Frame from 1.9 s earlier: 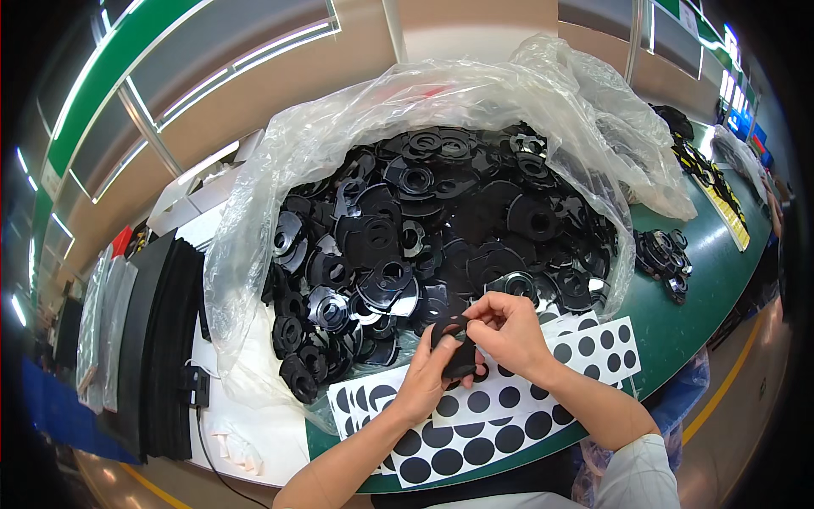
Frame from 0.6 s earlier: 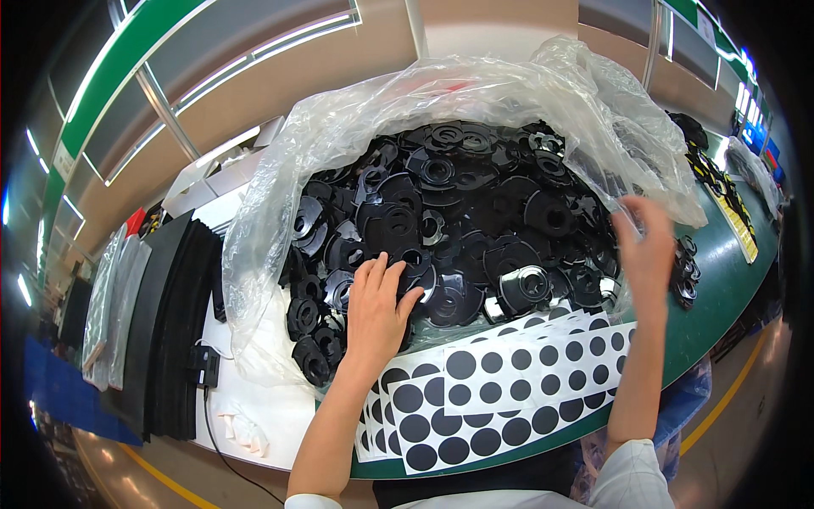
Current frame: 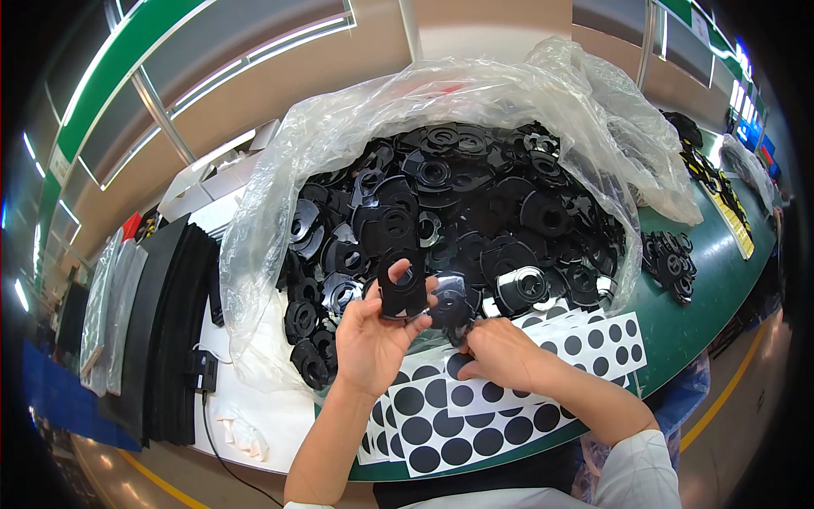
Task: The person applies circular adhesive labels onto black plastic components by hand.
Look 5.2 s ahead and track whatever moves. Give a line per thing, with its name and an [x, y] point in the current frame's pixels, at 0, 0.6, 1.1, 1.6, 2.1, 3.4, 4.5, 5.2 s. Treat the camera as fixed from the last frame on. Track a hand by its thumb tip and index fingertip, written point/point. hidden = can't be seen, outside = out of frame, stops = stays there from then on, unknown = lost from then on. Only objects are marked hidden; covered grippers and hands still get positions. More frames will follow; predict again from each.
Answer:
black plastic component: [402, 282] hidden hidden [449, 322] [453, 326] stops
left hand: [376, 293]/[405, 266] [428, 335]/[424, 281] [448, 351]/[442, 285] [399, 301]/[463, 311] [416, 310]/[468, 318] [417, 311]/[470, 317] [449, 321]/[467, 321] [459, 328]/[473, 329]
right hand: [464, 376]/[474, 355] [472, 381]/[469, 373] [464, 391]/[457, 383] [486, 306]/[493, 278] [474, 312]/[485, 296] [474, 311]/[488, 302] [470, 318]/[484, 312] [482, 315]/[481, 295]

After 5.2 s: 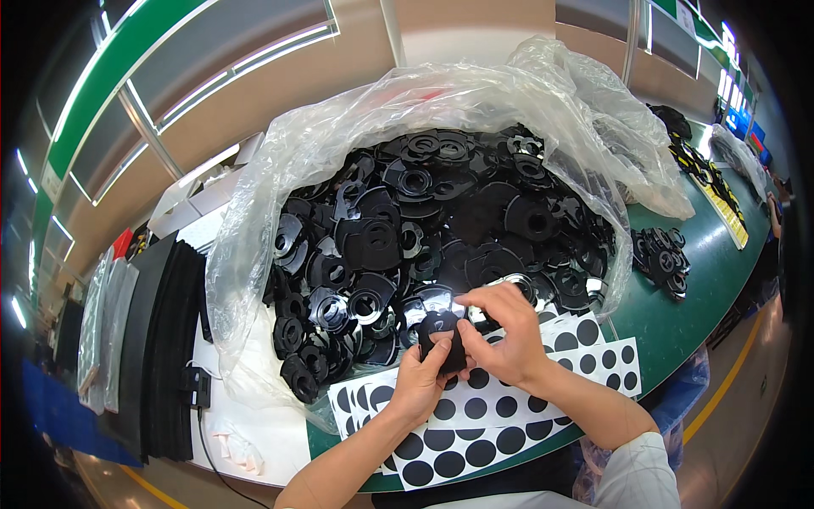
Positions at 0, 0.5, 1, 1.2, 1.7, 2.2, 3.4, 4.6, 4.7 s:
black plastic component: [441, 341] [455, 348] [455, 349] [452, 350] [647, 229] [650, 300] stops
white sheet of large circular labels: [476, 442] [476, 442] [476, 442] [476, 442] [476, 442] [476, 442] [495, 405] [452, 409] [455, 409]
black plastic component: hidden hidden hidden hidden hidden hidden hidden [284, 365] [335, 360]
left hand: [446, 337]/[461, 338] [424, 329]/[473, 342] [402, 326]/[474, 347] [401, 325]/[467, 343] [410, 320]/[460, 323] [382, 313]/[429, 306] [453, 453]/[409, 376] [285, 356]/[279, 371] [332, 342]/[334, 351]
right hand: [467, 325]/[465, 304] [469, 319]/[465, 319] [464, 341]/[477, 323] [468, 326]/[474, 323] [659, 233]/[653, 235] [614, 379]/[640, 340] [672, 458]/[683, 454] [535, 326]/[526, 314] [519, 309]/[507, 294]

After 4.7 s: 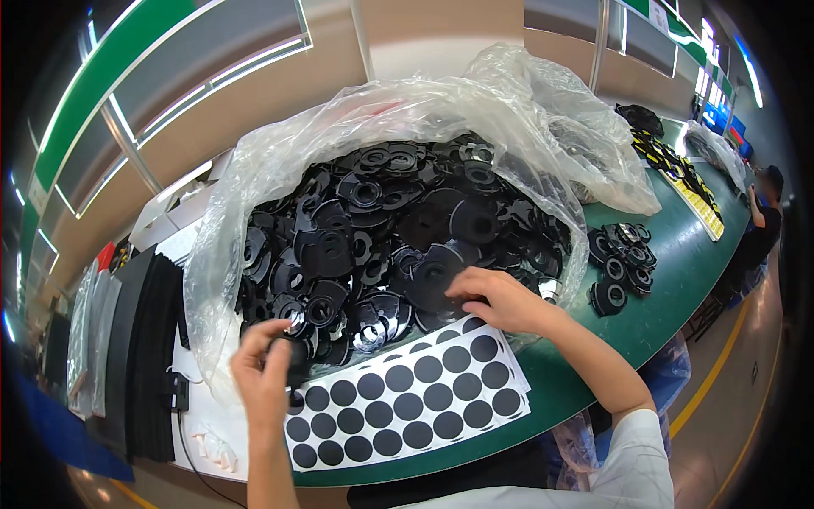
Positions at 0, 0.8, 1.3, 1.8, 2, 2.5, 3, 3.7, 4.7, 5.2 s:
black plastic component: [287, 360] [428, 344] [428, 339] [426, 338] [427, 342] [427, 345] [426, 345] [429, 346] [439, 349] [438, 349]
left hand: [284, 344]/[287, 352] [435, 346]/[437, 323] [392, 319]/[441, 320] [392, 317]/[441, 317] [392, 321]/[445, 323] [391, 323]/[442, 330] [391, 323]/[439, 331] [428, 340]/[436, 335] [443, 340]/[447, 322] [391, 322]/[439, 316]
right hand: [467, 311]/[454, 297] [494, 374]/[489, 355] [493, 373]/[493, 348] [484, 418]/[483, 411] [452, 343]/[455, 333] [443, 330]/[452, 320] [444, 329]/[452, 321] [444, 335]/[453, 327] [449, 322]/[458, 327] [453, 342]/[463, 335]

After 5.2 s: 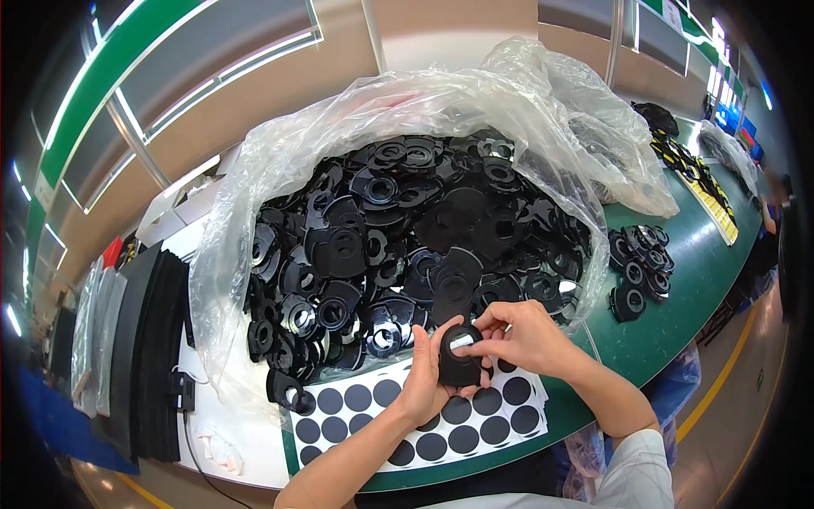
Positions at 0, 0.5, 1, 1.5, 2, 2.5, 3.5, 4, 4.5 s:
black plastic component: [460, 356] [625, 241] [620, 252] stops
black plastic component: [384, 337] [386, 339] [388, 340] [451, 350] [455, 354] stops
left hand: [410, 325]/[459, 318] [412, 347]/[400, 342] [414, 339]/[394, 340] [414, 326]/[456, 338] [420, 328]/[467, 333] [417, 328]/[463, 343] [416, 329]/[461, 342] [415, 328]/[461, 345] [450, 350]/[463, 344]
right hand: [474, 347]/[484, 340] [640, 220]/[642, 220] [518, 402]/[510, 378] [513, 391]/[511, 365] [524, 415]/[526, 408] [469, 344]/[483, 330] [469, 336]/[480, 328] [469, 344]/[484, 334] [469, 345]/[473, 336]

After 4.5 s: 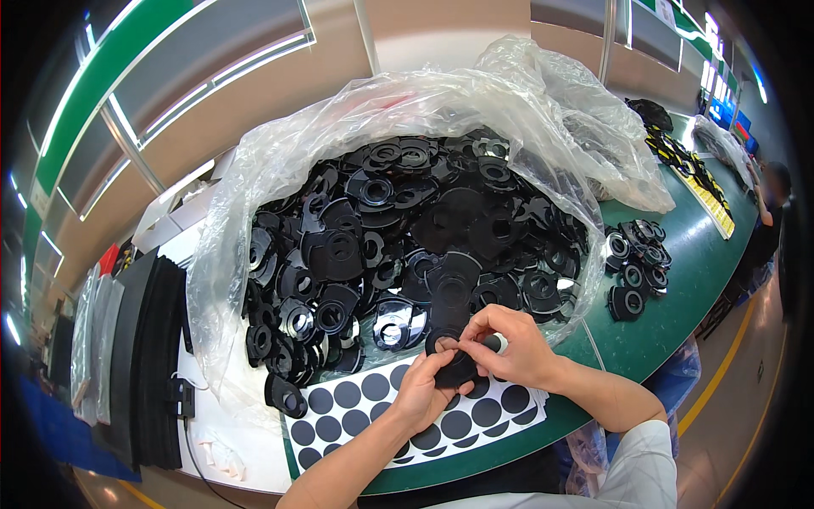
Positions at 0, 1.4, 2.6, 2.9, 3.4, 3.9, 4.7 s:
black plastic component: [452, 359] [464, 365] [622, 261] stops
black plastic component: [392, 328] [392, 328] [404, 331] [439, 349] [454, 351] [453, 357] [451, 357]
left hand: [449, 350]/[462, 344] [419, 334]/[471, 331] [426, 337]/[420, 347] [387, 319]/[437, 340] [420, 329]/[466, 332] [413, 330]/[460, 342] [414, 330]/[463, 343]
right hand: [468, 345]/[471, 336] [481, 348]/[485, 338] [520, 400]/[514, 381] [519, 399]/[515, 385] [538, 406]/[541, 399] [463, 339]/[464, 343] [462, 339]/[463, 343]

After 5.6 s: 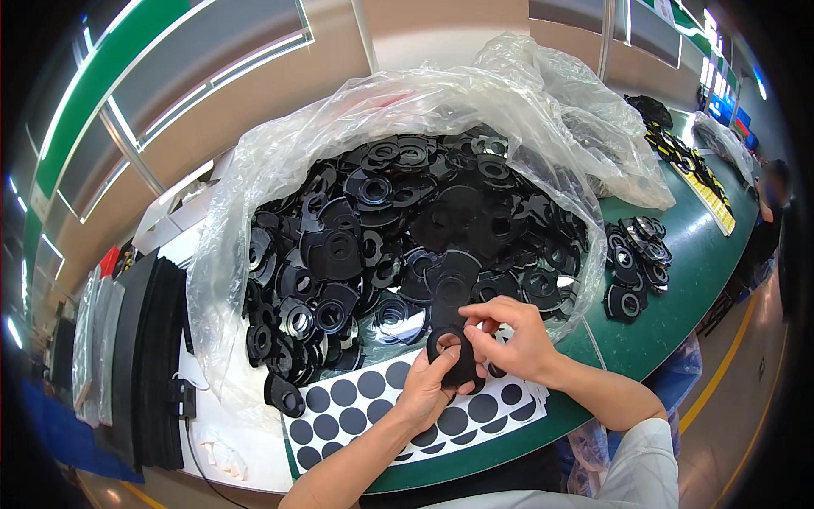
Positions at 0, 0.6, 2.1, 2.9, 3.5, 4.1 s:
black plastic component: [453, 356] [468, 367] [623, 305] stops
black plastic component: hidden hidden [397, 317] [441, 350] [452, 350] [450, 352]
left hand: [456, 348]/[460, 341] [423, 335]/[480, 335] [418, 330]/[370, 291] [434, 340]/[430, 343] [413, 327]/[466, 333] [410, 327]/[465, 336]
right hand: [473, 331]/[470, 317] [462, 353]/[493, 338] [479, 395]/[474, 368] [483, 396]/[481, 379] [474, 329]/[474, 328] [458, 333]/[459, 336]

